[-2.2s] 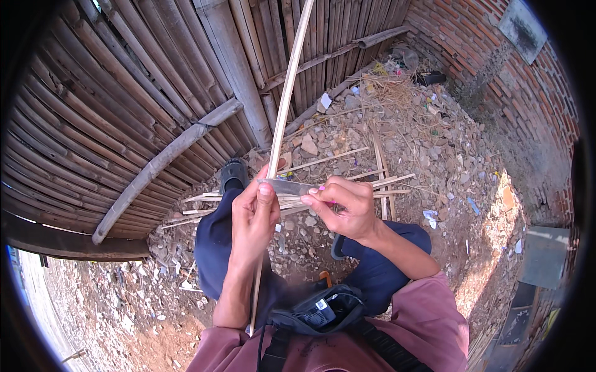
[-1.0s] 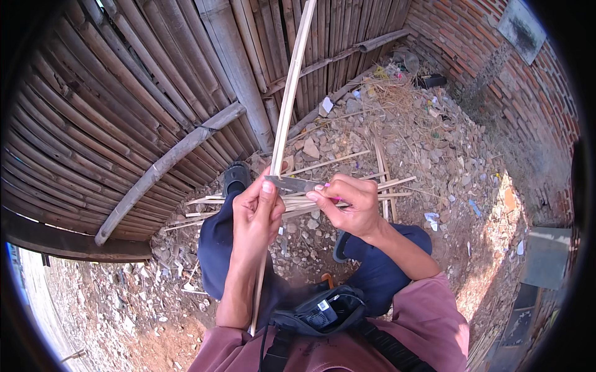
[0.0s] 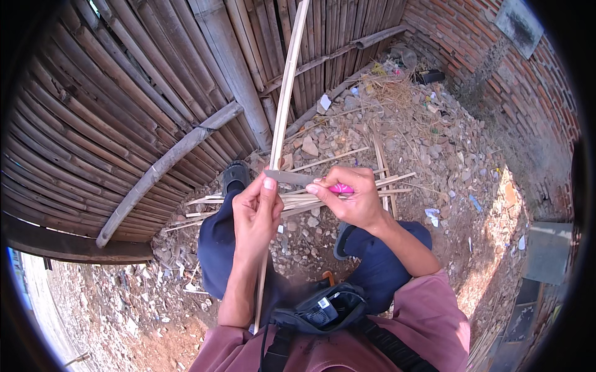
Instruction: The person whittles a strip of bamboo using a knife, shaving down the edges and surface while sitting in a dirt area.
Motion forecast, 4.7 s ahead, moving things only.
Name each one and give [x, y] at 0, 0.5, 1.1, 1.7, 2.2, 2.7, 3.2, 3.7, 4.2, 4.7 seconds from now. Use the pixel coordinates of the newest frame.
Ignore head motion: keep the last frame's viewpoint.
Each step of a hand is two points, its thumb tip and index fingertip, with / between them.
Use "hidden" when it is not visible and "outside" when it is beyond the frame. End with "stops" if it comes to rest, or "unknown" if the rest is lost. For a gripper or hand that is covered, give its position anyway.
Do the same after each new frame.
long pale bamboo strip: [275, 166] [272, 166] [274, 167] [274, 169] [293, 178] [299, 187] [310, 189] [308, 202] [296, 224] [309, 210]
pink-handled knife: [312, 181] [311, 179] [314, 175] [316, 162] [322, 168] [310, 178] [342, 118] [339, 127] [392, 111] [373, 122]
left hand: [270, 177]/[280, 165] [270, 175]/[279, 164] [272, 171]/[282, 167] [282, 177]/[277, 166] [299, 196]/[292, 181] [304, 198]/[295, 189] [313, 206]/[308, 201] [312, 216]/[300, 215] [298, 239]/[291, 237] [305, 238]/[305, 226]
right hand: [311, 188]/[324, 189] [312, 188]/[322, 189] [315, 183]/[323, 183] [322, 161]/[330, 165] [327, 174]/[326, 158] [320, 176]/[322, 180] [349, 128]/[346, 136] [346, 131]/[344, 139] [380, 109]/[369, 109] [357, 118]/[344, 115]

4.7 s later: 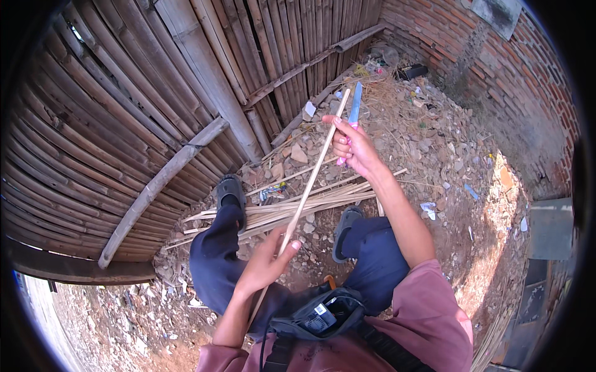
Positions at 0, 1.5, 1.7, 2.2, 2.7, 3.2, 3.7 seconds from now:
long pale bamboo strip: [297, 216] [279, 209] [290, 213] [283, 205] [288, 225] [283, 207] [278, 206]
pink-handled knife: [352, 123] [295, 168] [325, 134] [292, 184] [328, 132] [306, 163] [291, 180]
left hand: [296, 243]/[296, 232] [280, 229]/[275, 231] [288, 235]/[283, 237] [281, 226]/[277, 234] [286, 243]/[280, 245] [279, 233]/[278, 243] [282, 232]/[272, 238]
right hand: [336, 120]/[323, 120] [305, 176]/[305, 181] [330, 141]/[329, 145] [299, 188]/[301, 191] [333, 139]/[334, 143] [317, 168]/[316, 169] [304, 181]/[304, 181]

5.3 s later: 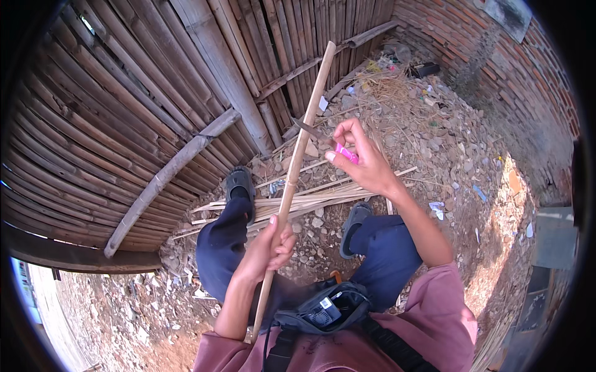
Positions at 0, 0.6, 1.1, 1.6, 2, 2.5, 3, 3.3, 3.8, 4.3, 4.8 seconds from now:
long pale bamboo strip: [289, 191] [287, 195] [307, 193] [291, 197] [300, 193] [303, 193] [305, 192] [303, 195] [311, 195] [312, 192] [311, 187]
pink-handled knife: [329, 141] [304, 187] [325, 140] [315, 176] [312, 186] [319, 166] [322, 174] [336, 151] [334, 163] [334, 170] [321, 196]
left hand: [274, 214]/[282, 239] [296, 226]/[299, 225] [293, 256]/[299, 261] [283, 248]/[281, 255] [290, 244]/[289, 254] [293, 245]/[289, 249] [293, 245]/[289, 250] [293, 246]/[288, 250] [298, 250]/[293, 252] [295, 245]/[297, 253] [301, 242]/[297, 243]
right hand: [330, 156]/[338, 135] [311, 188]/[312, 176] [322, 150]/[315, 161] [323, 184]/[324, 177] [326, 176]/[329, 171] [336, 172]/[333, 170] [340, 174]/[331, 169] [348, 161]/[342, 158] [351, 165]/[338, 157] [347, 179]/[337, 172] [335, 200]/[329, 198]

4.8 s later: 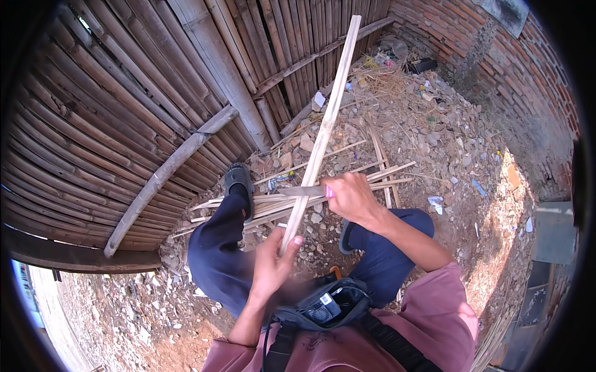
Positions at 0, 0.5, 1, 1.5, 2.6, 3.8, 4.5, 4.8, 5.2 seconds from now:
long pale bamboo strip: [308, 181] [310, 179] [306, 181] [304, 182] [311, 195] [319, 180] [307, 180] stops
pink-handled knife: [319, 191] [324, 181] [323, 175] [311, 196] [323, 168] [361, 116] [320, 174] [317, 178] [334, 146]
left hand: [300, 237]/[295, 238] [301, 240]/[293, 240] [297, 239]/[292, 246] [288, 244]/[281, 247] [293, 256]/[285, 257] [315, 216]/[318, 218] [297, 198]/[307, 218] [313, 207]/[312, 213] [311, 208]/[306, 222]
right hand: [333, 195]/[326, 192] [338, 183]/[331, 181] [332, 186]/[322, 183] [330, 185]/[319, 186] [340, 166]/[336, 169] [345, 130]/[338, 117] [322, 182]/[329, 170] [316, 185]/[327, 179] [332, 152]/[342, 152]

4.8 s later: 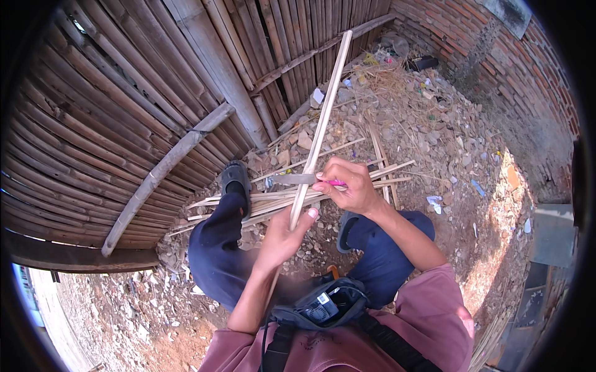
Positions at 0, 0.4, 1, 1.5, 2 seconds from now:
pink-handled knife: [315, 179] [332, 146] [326, 166] [323, 181] [319, 188]
left hand: [311, 209]/[309, 215] [308, 210]/[303, 223] [306, 207]/[310, 207] [286, 184]/[311, 202] [280, 190]/[298, 205]
right hand: [314, 187]/[325, 181] [330, 153]/[341, 153] [326, 174]/[335, 162] [325, 187]/[334, 179] [321, 193]/[332, 187]

